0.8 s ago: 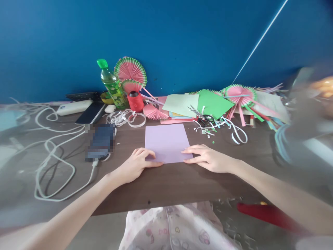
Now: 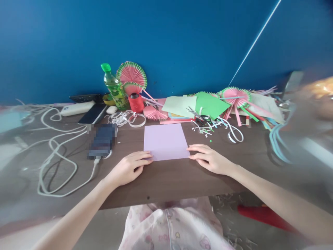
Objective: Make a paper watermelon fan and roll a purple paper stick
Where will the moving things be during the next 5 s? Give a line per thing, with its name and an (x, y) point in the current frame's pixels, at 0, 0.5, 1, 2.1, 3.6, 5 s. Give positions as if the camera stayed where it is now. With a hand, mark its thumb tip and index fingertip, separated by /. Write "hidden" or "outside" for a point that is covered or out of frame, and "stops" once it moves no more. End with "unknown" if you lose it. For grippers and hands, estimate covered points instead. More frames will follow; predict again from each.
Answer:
left hand: (142, 164)/(152, 163) (142, 163)/(151, 162) (146, 163)/(151, 163) (152, 154)/(149, 160) (147, 156)/(165, 158) (154, 159)/(151, 160)
right hand: (198, 159)/(189, 161) (196, 159)/(189, 159) (188, 159)/(190, 159) (179, 151)/(183, 156) (182, 153)/(167, 158) (179, 155)/(183, 155)

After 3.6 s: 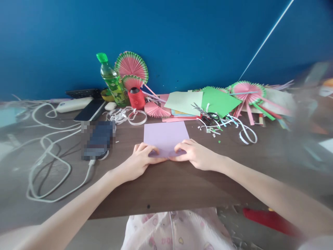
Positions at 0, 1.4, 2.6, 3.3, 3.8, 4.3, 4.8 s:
purple paper sheet: (166, 140) (166, 142) (169, 137) (169, 136) (167, 137) (166, 138) (166, 131)
left hand: (147, 158)/(168, 160) (155, 161)/(152, 162) (162, 151)/(163, 154) (161, 154)/(167, 154) (155, 161)/(165, 153) (155, 156)/(155, 159) (154, 141)/(154, 144)
right hand: (187, 154)/(170, 161) (183, 157)/(188, 158) (176, 151)/(177, 154) (178, 150)/(171, 155) (184, 157)/(180, 157) (183, 152)/(185, 154) (184, 136)/(180, 139)

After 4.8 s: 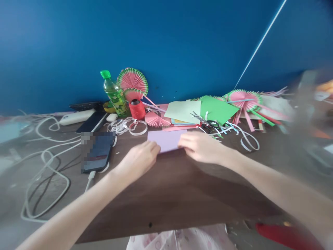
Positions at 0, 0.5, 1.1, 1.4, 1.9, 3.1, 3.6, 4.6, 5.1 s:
purple paper sheet: (168, 140) (164, 127) (165, 130) stops
left hand: (156, 151)/(155, 154) (155, 142)/(157, 144) (156, 144)/(157, 146) (156, 143)/(157, 146) (159, 149)/(162, 150) (155, 144)/(153, 148) (155, 141)/(154, 145) (158, 143)/(155, 145) (156, 142)/(157, 144)
right hand: (185, 145)/(181, 148) (180, 136)/(178, 141) (178, 141)/(178, 144) (178, 141)/(179, 142) (178, 143)/(176, 146) (181, 141)/(184, 143) (182, 138)/(183, 141) (181, 139)/(179, 142) (179, 140)/(180, 141)

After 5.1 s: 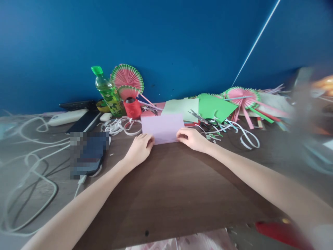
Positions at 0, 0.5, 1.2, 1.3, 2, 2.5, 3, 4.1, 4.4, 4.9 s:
purple paper sheet: (163, 129) (163, 128) (164, 129) (164, 129) (164, 129) (164, 129) (164, 131) (165, 133) (165, 133) (166, 136)
left hand: (153, 142)/(154, 144) (158, 149)/(162, 145) (156, 147)/(154, 148) (156, 146)/(154, 146) (154, 140)/(156, 142) (157, 141)/(156, 144) stops
right hand: (177, 139)/(178, 140) (177, 143)/(165, 144) (179, 142)/(180, 144) (176, 142)/(179, 143) (176, 138)/(177, 140) (175, 140)/(176, 142) stops

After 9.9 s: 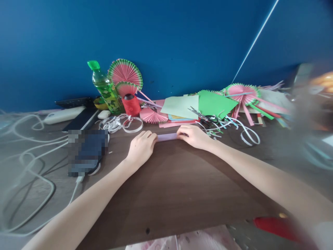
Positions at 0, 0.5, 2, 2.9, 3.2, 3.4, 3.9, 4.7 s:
purple paper sheet: (166, 137) (167, 138) (165, 138) (163, 137) (162, 137) (160, 137) (164, 135) (157, 138)
white tape roll: (133, 124) (133, 124) (133, 124) (133, 124) (133, 124) (134, 124) (145, 119) (166, 136)
left hand: (154, 139)/(154, 142) (152, 142)/(154, 147) (161, 150)/(166, 137) (148, 141)/(152, 141) (137, 131)/(138, 127) (136, 130)/(136, 129) (149, 130)/(150, 124) (170, 146)/(172, 145)
right hand: (177, 137)/(179, 138) (177, 136)/(179, 137) (178, 142)/(170, 138) (181, 139)/(179, 141) (180, 138)/(175, 139) (179, 138)/(173, 137) (177, 135)/(172, 131) (175, 139)/(170, 140)

